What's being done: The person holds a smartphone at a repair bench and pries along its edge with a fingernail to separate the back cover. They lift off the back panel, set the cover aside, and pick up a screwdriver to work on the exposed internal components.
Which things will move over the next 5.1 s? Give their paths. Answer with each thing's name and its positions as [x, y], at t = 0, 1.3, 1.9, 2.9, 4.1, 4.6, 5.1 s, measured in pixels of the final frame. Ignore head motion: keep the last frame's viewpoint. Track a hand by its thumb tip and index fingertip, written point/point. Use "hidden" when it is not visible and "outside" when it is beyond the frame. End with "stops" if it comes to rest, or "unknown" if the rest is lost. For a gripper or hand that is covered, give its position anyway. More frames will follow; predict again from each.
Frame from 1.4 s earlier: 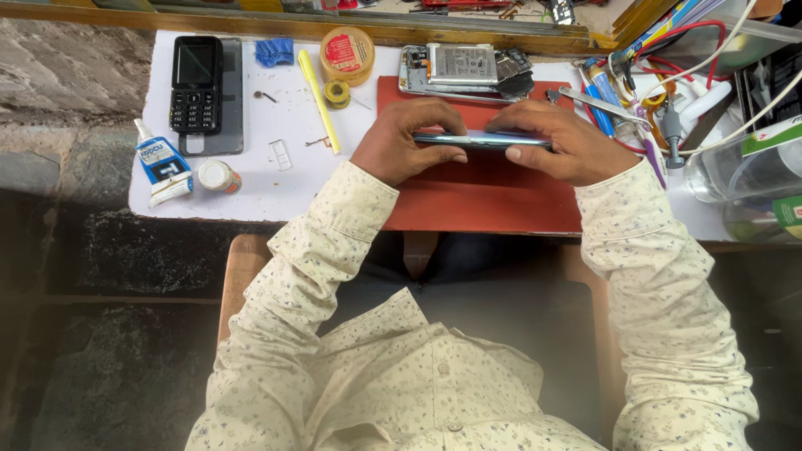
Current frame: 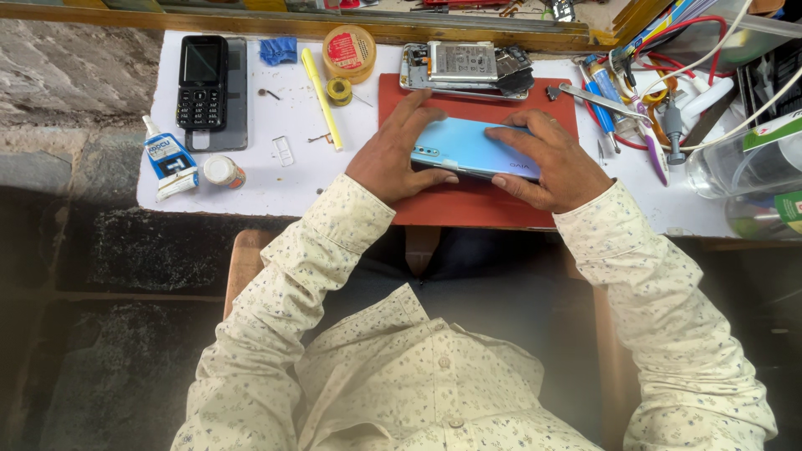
light blue smartphone: [479, 149] [488, 143] [479, 127] [505, 123] [513, 146] [506, 149] [500, 148]
left hand: [452, 183]/[440, 118] [459, 154]/[452, 116] [446, 129]/[446, 108] [497, 124]/[503, 103] [484, 158]/[488, 136] [490, 163]/[502, 134] [481, 161]/[496, 132]
right hand: [496, 184]/[492, 131] [512, 165]/[513, 136] [516, 148]/[516, 115] [532, 136]/[544, 109] [532, 173]/[550, 137] [516, 170]/[531, 137] [517, 166]/[532, 141]

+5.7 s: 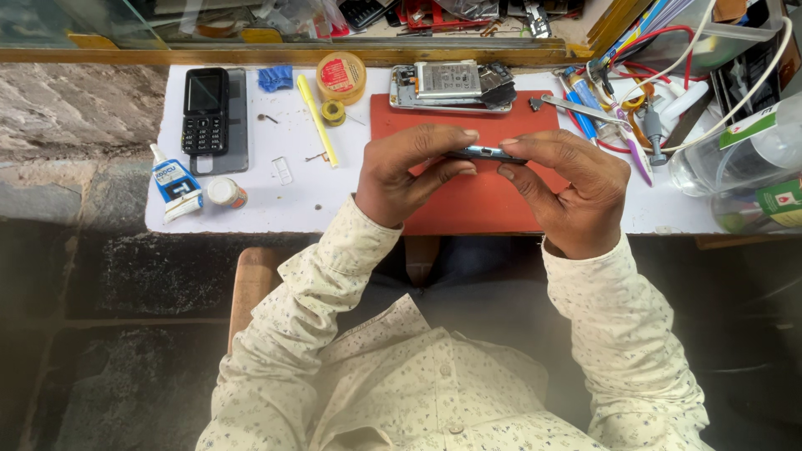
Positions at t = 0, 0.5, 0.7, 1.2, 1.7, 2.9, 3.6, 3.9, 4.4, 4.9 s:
light blue smartphone: [484, 153] [481, 159] [479, 165] [451, 151] [454, 169] [486, 170] [486, 172] [481, 170] [481, 183] [483, 189]
left hand: [473, 171]/[473, 132] [470, 177]/[476, 146] [469, 181]/[474, 150] [435, 167]/[425, 148] [458, 179]/[457, 160] [454, 170]/[450, 156] [453, 174]/[450, 158] [454, 174]/[449, 158] [470, 192]/[466, 175] [469, 203]/[468, 184]
right hand: [501, 171]/[513, 142] [493, 173]/[503, 150] [491, 176]/[499, 156] [476, 165]/[481, 142] [471, 182]/[469, 161] [522, 181]/[534, 158] [529, 192]/[540, 164] [503, 185]/[511, 158] [501, 194]/[509, 174] [520, 203]/[530, 176]

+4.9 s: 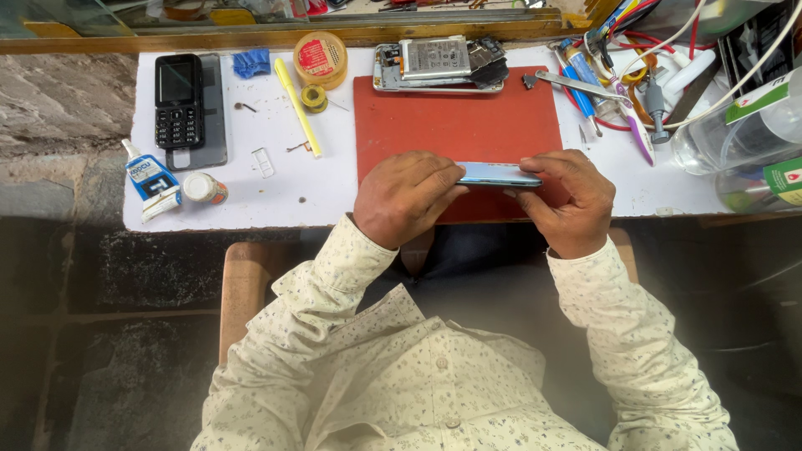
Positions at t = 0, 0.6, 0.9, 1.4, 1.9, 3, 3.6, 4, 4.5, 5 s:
light blue smartphone: [476, 175] [471, 159] [481, 157] [492, 136] [462, 136] [461, 153] [479, 159] [480, 159] [495, 155] [496, 157]
left hand: [461, 191]/[459, 171] [464, 170]/[458, 153] [483, 167]/[480, 152] [470, 157]/[467, 134] [456, 156]/[453, 118] [445, 159]/[444, 144] [447, 159]/[446, 142] [450, 157]/[448, 139] [494, 158]/[490, 141] [492, 161]/[490, 145]
right hand: [516, 188]/[525, 160] [507, 170]/[519, 150] [515, 171]/[524, 148] [516, 158]/[542, 119] [485, 155]/[501, 125] [473, 166]/[482, 143] [526, 171]/[539, 149] [528, 171]/[535, 153] [533, 171]/[542, 144] [529, 172]/[536, 149]

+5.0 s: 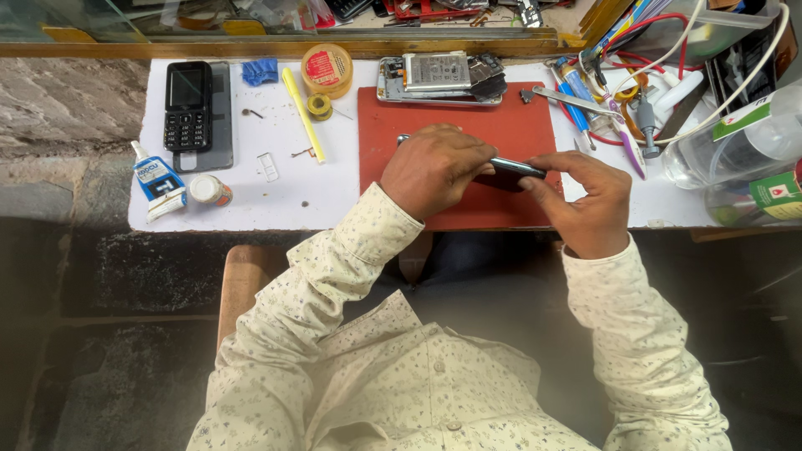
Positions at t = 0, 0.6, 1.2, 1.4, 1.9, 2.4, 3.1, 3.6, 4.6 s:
light blue smartphone: [494, 167] [484, 163] [480, 159] [485, 162] [483, 163] [493, 162] [472, 156] [487, 156] [493, 144]
left hand: [490, 170]/[489, 155] [473, 164]/[474, 147] [474, 165]/[474, 150] [475, 164]/[474, 152] [472, 164]/[469, 152] [484, 163]/[503, 150] [506, 175]/[515, 156] [483, 172]/[491, 144] [448, 192]/[439, 177]
right hand: [526, 181]/[533, 160] [506, 169]/[507, 153] [492, 167]/[493, 152] [503, 171]/[508, 151] [510, 170]/[524, 155] [510, 163]/[519, 151] [525, 176]/[550, 159] [508, 170]/[526, 155] [529, 171]/[499, 144]

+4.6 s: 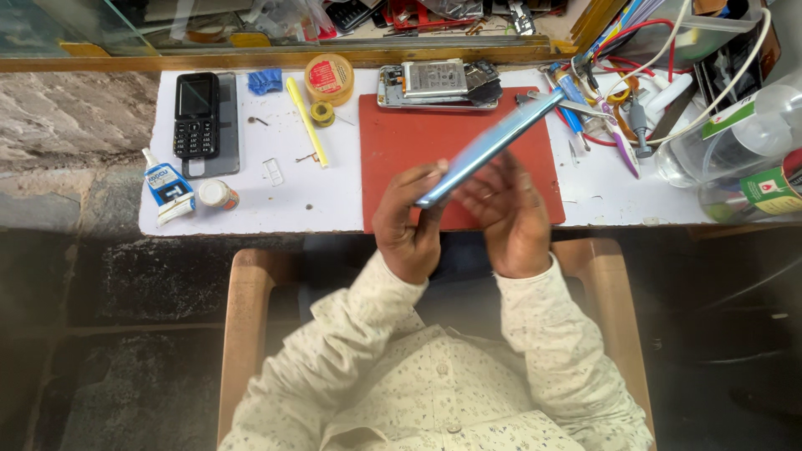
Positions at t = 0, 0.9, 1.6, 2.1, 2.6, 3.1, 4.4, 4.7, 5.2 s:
light blue smartphone: [490, 147] [480, 150] [479, 139] [476, 143] [476, 144] [474, 146] [452, 141] stops
left hand: [448, 193]/[438, 178] [453, 210]/[471, 235] [438, 96]/[455, 99] [446, 117]/[454, 108] [447, 116]/[453, 114] [447, 116]/[452, 114] [459, 152]/[449, 112] [462, 152]/[450, 120] [465, 145]/[451, 122]
right hand: [526, 172]/[496, 147] [528, 141]/[454, 127] [522, 126]/[458, 113] [519, 130]/[457, 115] [519, 131]/[456, 116] [519, 132]/[455, 117] [473, 152]/[463, 138] [461, 144]/[464, 138] [468, 141]/[474, 148]

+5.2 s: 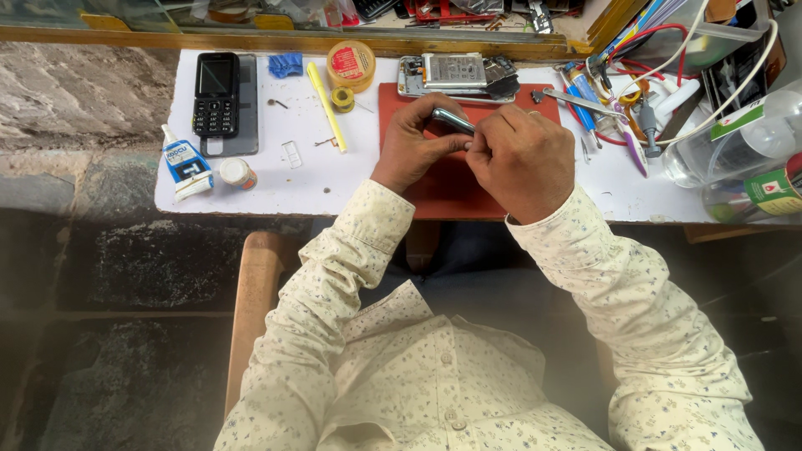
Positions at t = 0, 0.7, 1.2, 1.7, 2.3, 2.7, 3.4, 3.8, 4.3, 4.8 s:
light blue smartphone: [466, 128] [476, 131] [479, 140] [497, 152] [498, 155] [496, 152] [485, 147] [493, 149] [493, 149] [467, 146]
small strip of clear tape: hidden hidden hidden hidden hidden hidden hidden [503, 146] [553, 143] [626, 187]
left hand: [478, 138]/[466, 115] [481, 139]/[468, 116] [482, 151]/[469, 125] [485, 153]/[471, 125] [483, 158]/[471, 129] [483, 156]/[471, 125] [484, 156]/[474, 126] [484, 156]/[472, 126] [480, 151]/[463, 128] [448, 149]/[433, 125]
right hand: [482, 133]/[489, 140] [496, 129]/[501, 121] [487, 151]/[496, 116] [497, 145]/[507, 112] [497, 153]/[505, 126] [488, 141]/[498, 113] [488, 140]/[490, 113] [516, 148]/[522, 124] [577, 145]/[602, 120] [639, 188]/[674, 171]

